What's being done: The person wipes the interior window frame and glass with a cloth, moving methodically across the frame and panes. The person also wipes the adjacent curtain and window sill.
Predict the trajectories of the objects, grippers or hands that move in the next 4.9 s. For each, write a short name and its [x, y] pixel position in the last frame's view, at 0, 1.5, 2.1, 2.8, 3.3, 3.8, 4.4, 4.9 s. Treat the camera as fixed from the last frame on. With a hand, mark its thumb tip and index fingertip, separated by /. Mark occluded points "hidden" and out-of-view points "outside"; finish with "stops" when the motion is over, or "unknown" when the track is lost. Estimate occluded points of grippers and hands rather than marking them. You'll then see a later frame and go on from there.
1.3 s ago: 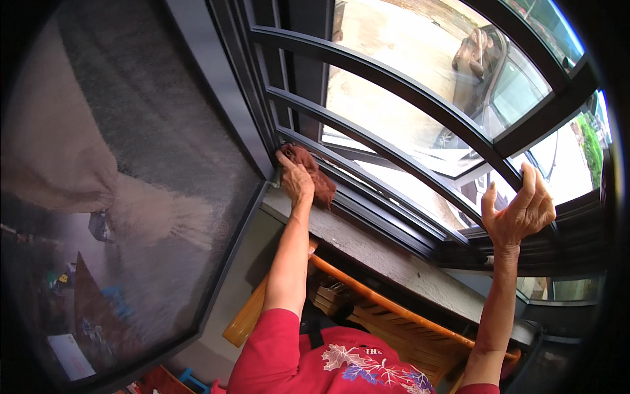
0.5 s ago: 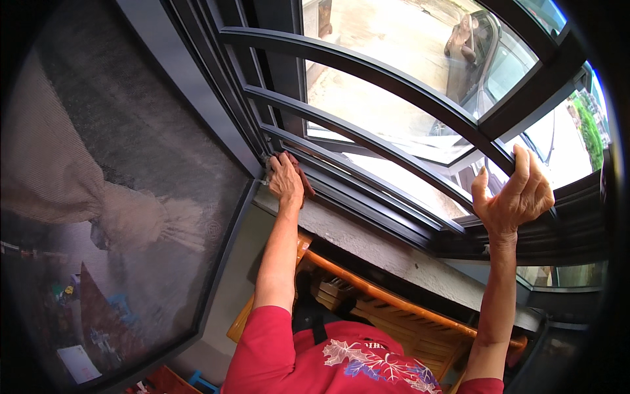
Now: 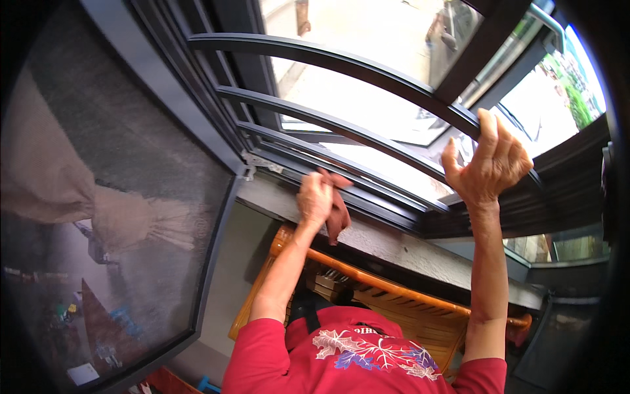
brown cleaning cloth: [336, 207] [409, 237] [357, 213] [284, 176] [299, 175] [254, 214] [246, 198] [209, 63]
gray-framed mesh window screen: [118, 202] [118, 202] [118, 202] [118, 202] [118, 202] [91, 195] [66, 179] hidden
left hand: [323, 178]/[317, 177] [404, 226]/[408, 224] [356, 199]/[356, 195] [274, 166]/[268, 156] [290, 169]/[289, 161] [248, 209]/[245, 203] [243, 203]/[237, 199] [199, 71]/[194, 55]
right hand: [458, 137]/[479, 109] [447, 132]/[468, 101] [450, 130]/[470, 104] [457, 133]/[474, 111] [462, 137]/[479, 110] [458, 137]/[476, 108] [456, 139]/[471, 112] [453, 146]/[472, 113]

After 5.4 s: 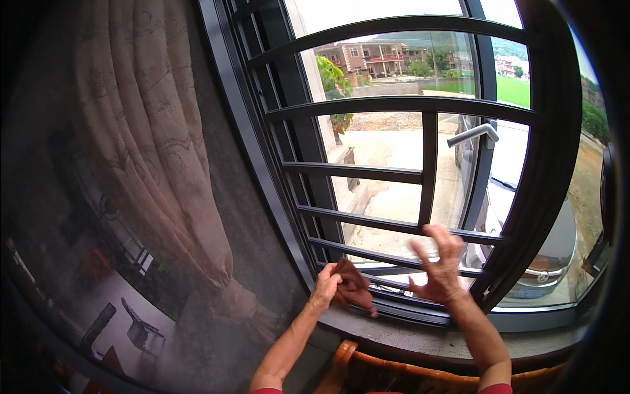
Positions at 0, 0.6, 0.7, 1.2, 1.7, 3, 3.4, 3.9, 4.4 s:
brown cleaning cloth: [352, 286] [359, 152] [332, 164] [280, 182] [269, 151] [238, 83] [270, 177] [264, 162] [297, 130]
left hand: [339, 275]/[344, 266] [332, 231]/[323, 213] [339, 229]/[329, 208] [349, 226]/[338, 208] [349, 230]/[338, 208] [362, 237]/[350, 213] [355, 242]/[340, 212] [354, 244]/[343, 218] [359, 243]/[341, 209]
right hand: [409, 277]/[409, 243] [362, 175]/[354, 160] [342, 174]/[332, 156] [287, 183]/[276, 170] [285, 159]/[273, 147] [238, 103]/[244, 79] [262, 159]/[258, 154] [257, 149]/[254, 140] [304, 147]/[302, 134]

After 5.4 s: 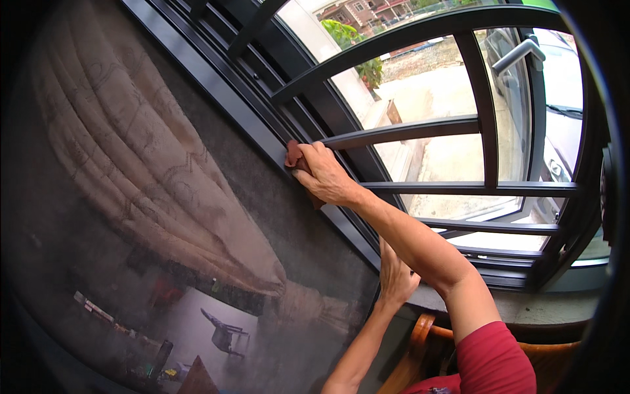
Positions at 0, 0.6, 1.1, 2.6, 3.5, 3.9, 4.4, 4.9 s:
brown cleaning cloth: [296, 161] [271, 137] [245, 110] [314, 195] [371, 267] [363, 254] [387, 272] [368, 335]
gray-framed mesh window screen: [182, 217] [153, 240] [137, 237] [232, 227] [254, 227] [267, 253] [257, 269] [234, 332]
left hand: [421, 263]/[402, 231] outside outside [254, 350]/[246, 336] [273, 336]/[269, 317] [251, 363]/[249, 346] outside outside
right hand: [297, 179]/[294, 162] [281, 168]/[275, 127] [258, 135]/[244, 101] [315, 212]/[316, 180] [371, 272]/[373, 251] [371, 265]/[364, 242] [386, 279]/[390, 261] [372, 338]/[374, 323]

